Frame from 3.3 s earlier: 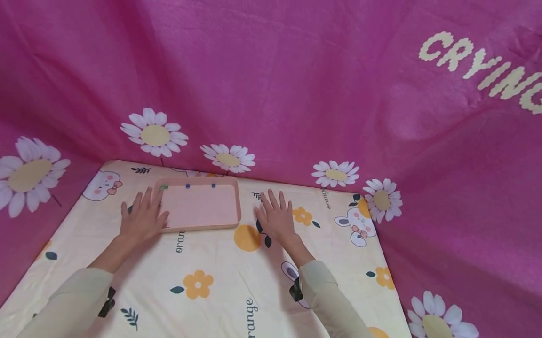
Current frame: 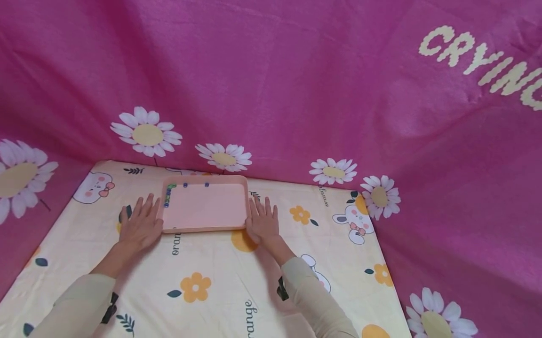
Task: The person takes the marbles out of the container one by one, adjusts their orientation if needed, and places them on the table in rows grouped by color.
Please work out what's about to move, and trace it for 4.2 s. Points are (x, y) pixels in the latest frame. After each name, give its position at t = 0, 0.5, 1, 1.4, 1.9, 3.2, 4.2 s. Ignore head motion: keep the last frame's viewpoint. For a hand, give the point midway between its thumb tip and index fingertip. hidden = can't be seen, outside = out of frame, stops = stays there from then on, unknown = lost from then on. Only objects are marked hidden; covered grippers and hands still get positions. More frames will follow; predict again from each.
pink rectangular tray: (204, 204) (216, 203) (227, 204) (233, 205) (239, 207) (254, 218) (256, 222)
left hand: (168, 206) (180, 204) (192, 203) (197, 205) (204, 206) (220, 217) (223, 220)
right hand: (253, 204) (264, 208) unknown

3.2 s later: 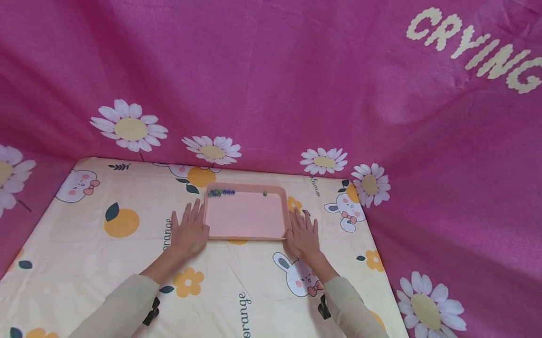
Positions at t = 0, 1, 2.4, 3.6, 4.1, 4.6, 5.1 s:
green glass marble: (265, 194) (265, 194) (265, 194) (265, 194) (265, 194) (237, 195) (236, 195)

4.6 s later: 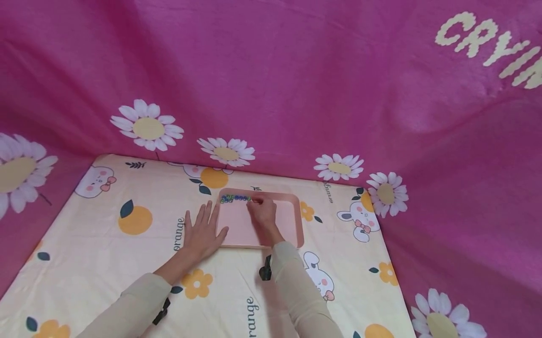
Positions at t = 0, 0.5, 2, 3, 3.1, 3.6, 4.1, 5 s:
green glass marble: (251, 199) (250, 199) (256, 200) (237, 261) (235, 265) (232, 275) stops
right hand: (254, 198) (253, 198) (260, 199) (241, 258) (239, 263) (236, 273) stops

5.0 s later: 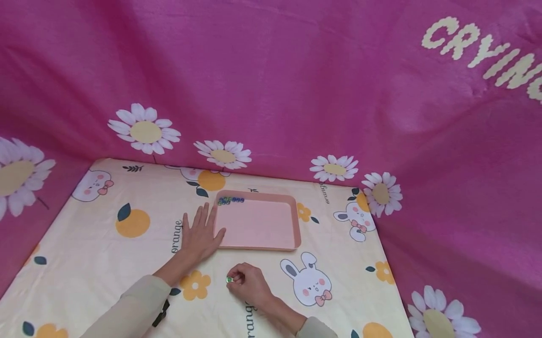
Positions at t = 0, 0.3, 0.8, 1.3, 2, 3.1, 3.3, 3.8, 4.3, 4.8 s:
green glass marble: hidden hidden hidden hidden (228, 202) (228, 203) (228, 203) (231, 204) (235, 211) (238, 219)
right hand: (234, 276) (234, 266) (244, 214) (238, 204) (235, 202) (234, 201) (234, 201) (237, 203) (238, 208) (241, 217)

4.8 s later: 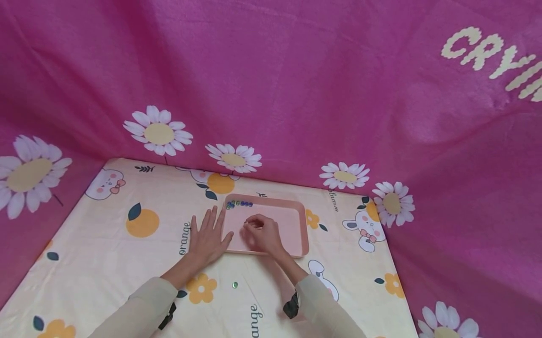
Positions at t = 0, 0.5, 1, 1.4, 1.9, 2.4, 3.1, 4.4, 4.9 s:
green glass marble: (246, 223) (252, 247) (251, 275) (250, 283) (249, 285) stops
right hand: (250, 221) (256, 243) (255, 271) (253, 279) (251, 282) (251, 281) (250, 281) (246, 216) (236, 211)

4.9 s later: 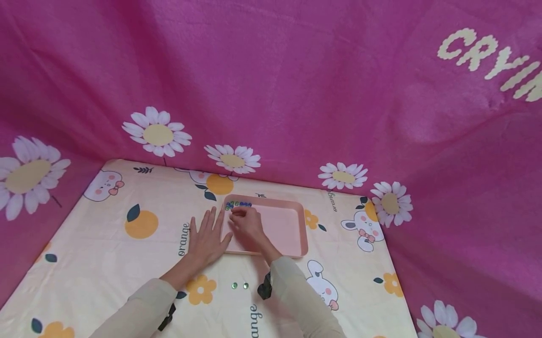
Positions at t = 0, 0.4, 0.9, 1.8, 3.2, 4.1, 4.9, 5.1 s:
green glass marble: (228, 208) (228, 208) (228, 209) (228, 207) (236, 209) (261, 239) (264, 280) (261, 285)
right hand: (236, 212) (234, 210) (234, 208) (234, 206) (242, 206) (264, 235) (268, 277) (265, 283)

